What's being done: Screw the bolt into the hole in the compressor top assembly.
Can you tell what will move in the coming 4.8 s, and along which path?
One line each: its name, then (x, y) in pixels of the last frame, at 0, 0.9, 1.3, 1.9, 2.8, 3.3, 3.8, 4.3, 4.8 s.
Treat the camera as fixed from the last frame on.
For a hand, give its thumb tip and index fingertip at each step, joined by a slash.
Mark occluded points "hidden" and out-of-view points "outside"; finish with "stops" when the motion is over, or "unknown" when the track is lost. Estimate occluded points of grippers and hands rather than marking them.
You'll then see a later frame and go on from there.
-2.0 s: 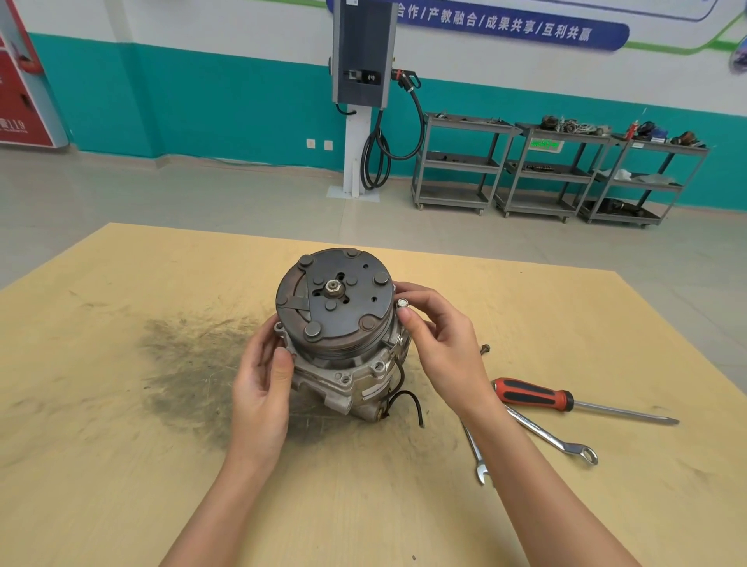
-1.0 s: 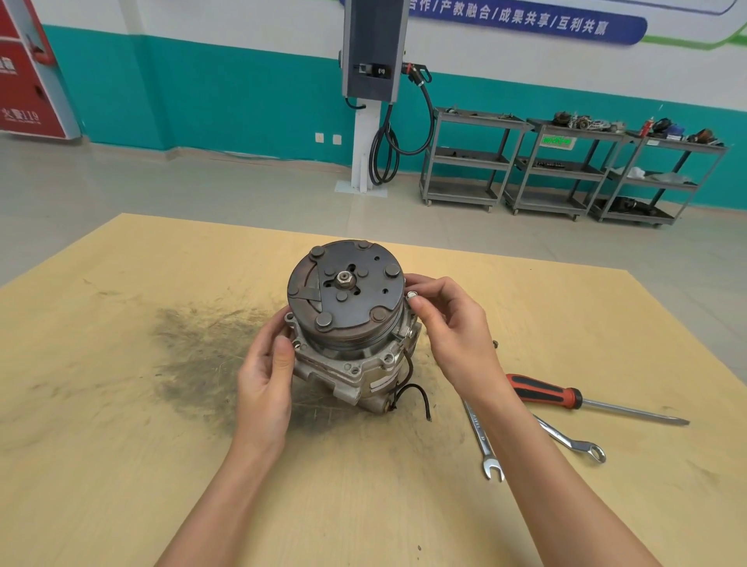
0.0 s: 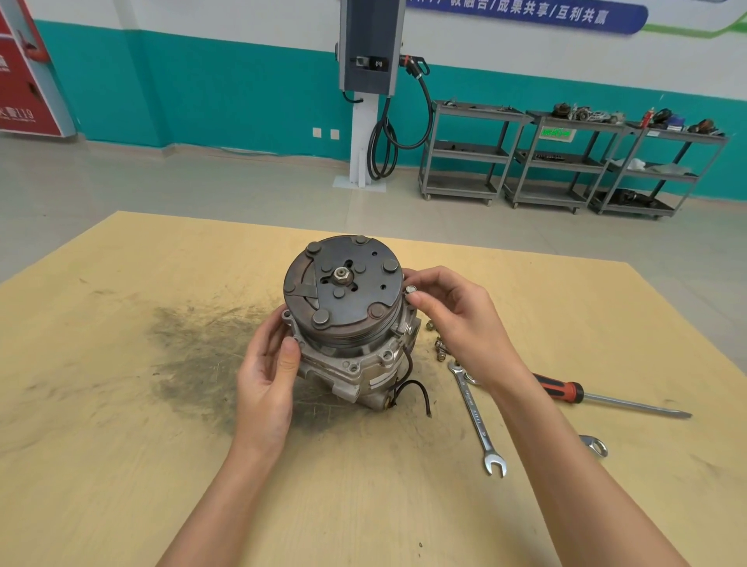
left hand: (293, 338)/(288, 304) (380, 375)/(292, 290) (371, 366)/(289, 297) (371, 372)/(278, 311) (363, 369)/(297, 352) (359, 367)/(287, 343) (371, 367)/(297, 357) (365, 372)/(295, 360) (316, 349)/(261, 320)
right hand: (406, 297)/(401, 286) (428, 277)/(410, 276) (411, 257)/(375, 264) (419, 265)/(393, 276) (425, 268)/(395, 269) (427, 269)/(395, 269) (430, 269)/(396, 268) (435, 276)/(402, 273) (448, 252)/(436, 239)

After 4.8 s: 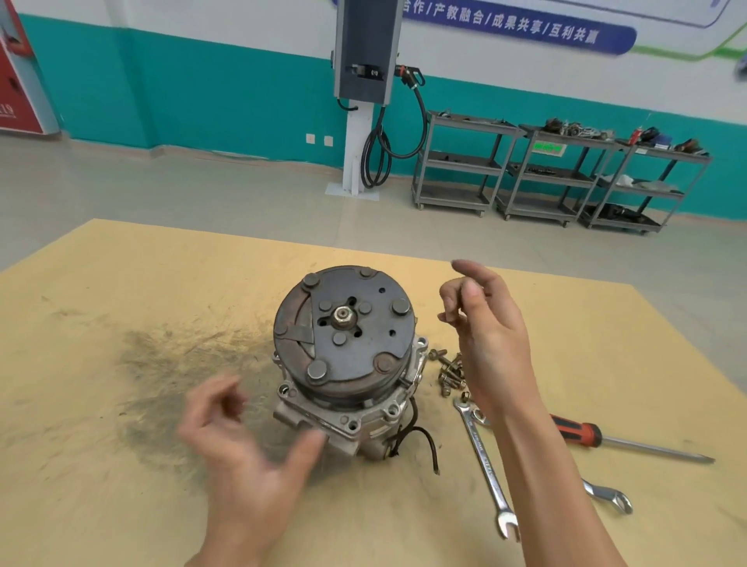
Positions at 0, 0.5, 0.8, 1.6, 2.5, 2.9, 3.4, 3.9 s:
silver hex bolt: hidden (439, 320) (423, 318) (416, 330) stops
left hand: (314, 407)/(249, 363) (249, 396)/(231, 373) (310, 416)/(254, 341) (362, 431)/(278, 339) (366, 431)/(284, 341) (364, 431)/(282, 342) (377, 422)/(271, 348) (369, 433)/(281, 354)
right hand: (463, 283)/(449, 268) (436, 303)/(435, 298) (425, 314)/(423, 306) (405, 341)/(428, 338) (414, 343)/(408, 332) (402, 343)/(418, 337) (415, 338)/(409, 332) (417, 341)/(418, 333)

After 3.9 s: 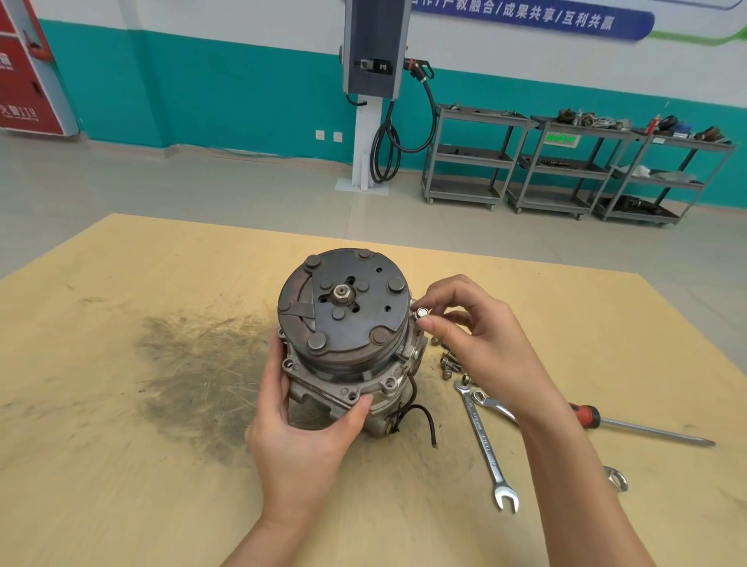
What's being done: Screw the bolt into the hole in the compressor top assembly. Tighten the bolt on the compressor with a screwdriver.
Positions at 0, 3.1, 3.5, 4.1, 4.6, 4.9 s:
silver hex bolt: (421, 313) (460, 440) stops
red and black screwdriver: (600, 420) hidden hidden hidden (472, 174) (474, 169)

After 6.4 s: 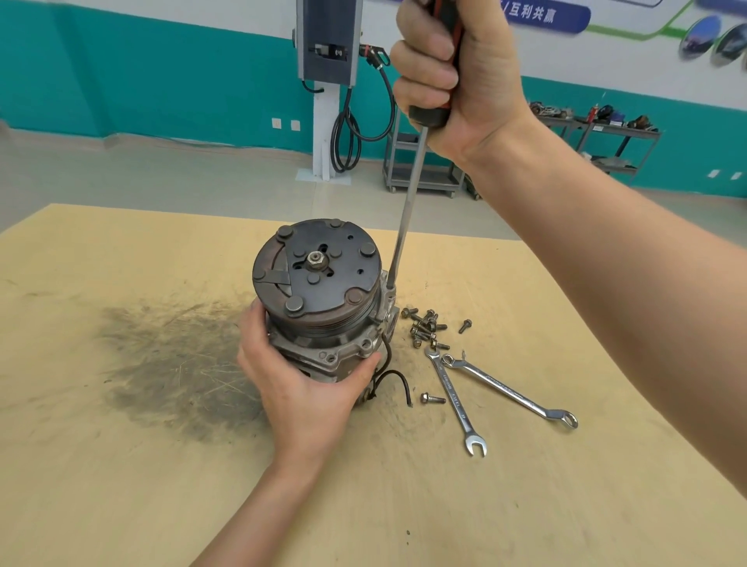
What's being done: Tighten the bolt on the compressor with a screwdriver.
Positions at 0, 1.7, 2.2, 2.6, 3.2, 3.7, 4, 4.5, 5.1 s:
red and black screwdriver: (425, 127) hidden hidden hidden (512, 184) (461, 311) (459, 311) (484, 290) (517, 331)

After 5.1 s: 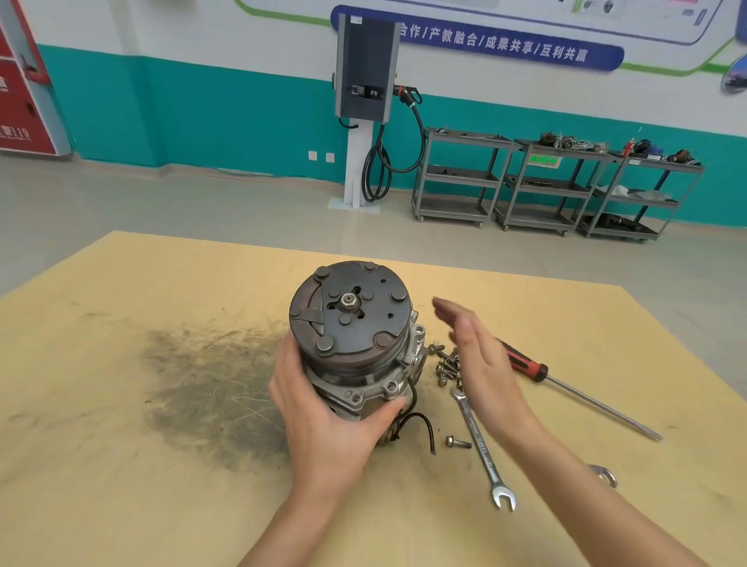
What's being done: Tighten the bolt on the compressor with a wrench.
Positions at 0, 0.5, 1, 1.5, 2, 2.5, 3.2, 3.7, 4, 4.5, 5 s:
silver hex bolt: (458, 443) (458, 443) (458, 443) (457, 441) (462, 400) (425, 316) (417, 322) stops
left hand: (407, 398)/(305, 325) (408, 398)/(300, 323) (392, 391)/(304, 329) (408, 399)/(300, 324) stops
right hand: (458, 311)/(433, 297) (432, 336)/(413, 313) (428, 340)/(412, 315) (449, 445)/(443, 420) (456, 407)/(451, 398) (427, 311)/(419, 300) (409, 327)/(413, 316) (406, 327)/(413, 315) (412, 329)/(415, 323) (414, 328)/(411, 322) (414, 327)/(408, 323)

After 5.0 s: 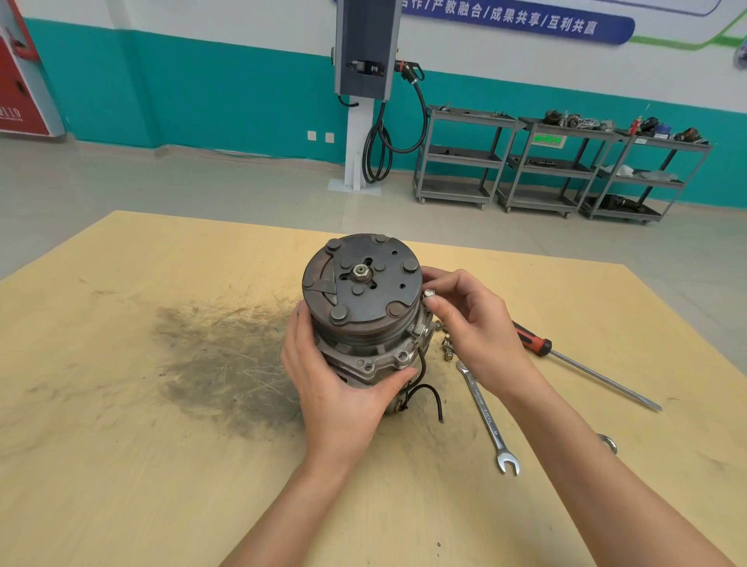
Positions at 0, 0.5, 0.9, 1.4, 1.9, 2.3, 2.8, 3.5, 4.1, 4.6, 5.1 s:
silver open-end wrench: (486, 413) (486, 413) (486, 413) (486, 411) (517, 322) (504, 254) (507, 274) (535, 266) (511, 260) (517, 298) (482, 262)
right hand: (424, 301)/(418, 296) (423, 302)/(422, 298) (476, 290)/(474, 289) (477, 403)/(497, 411) (510, 322)/(508, 329) (503, 252)/(491, 252) (499, 251)/(488, 267) (542, 244)/(494, 266) (514, 238)/(481, 266) (509, 276)/(470, 295) (483, 239)/(458, 267)

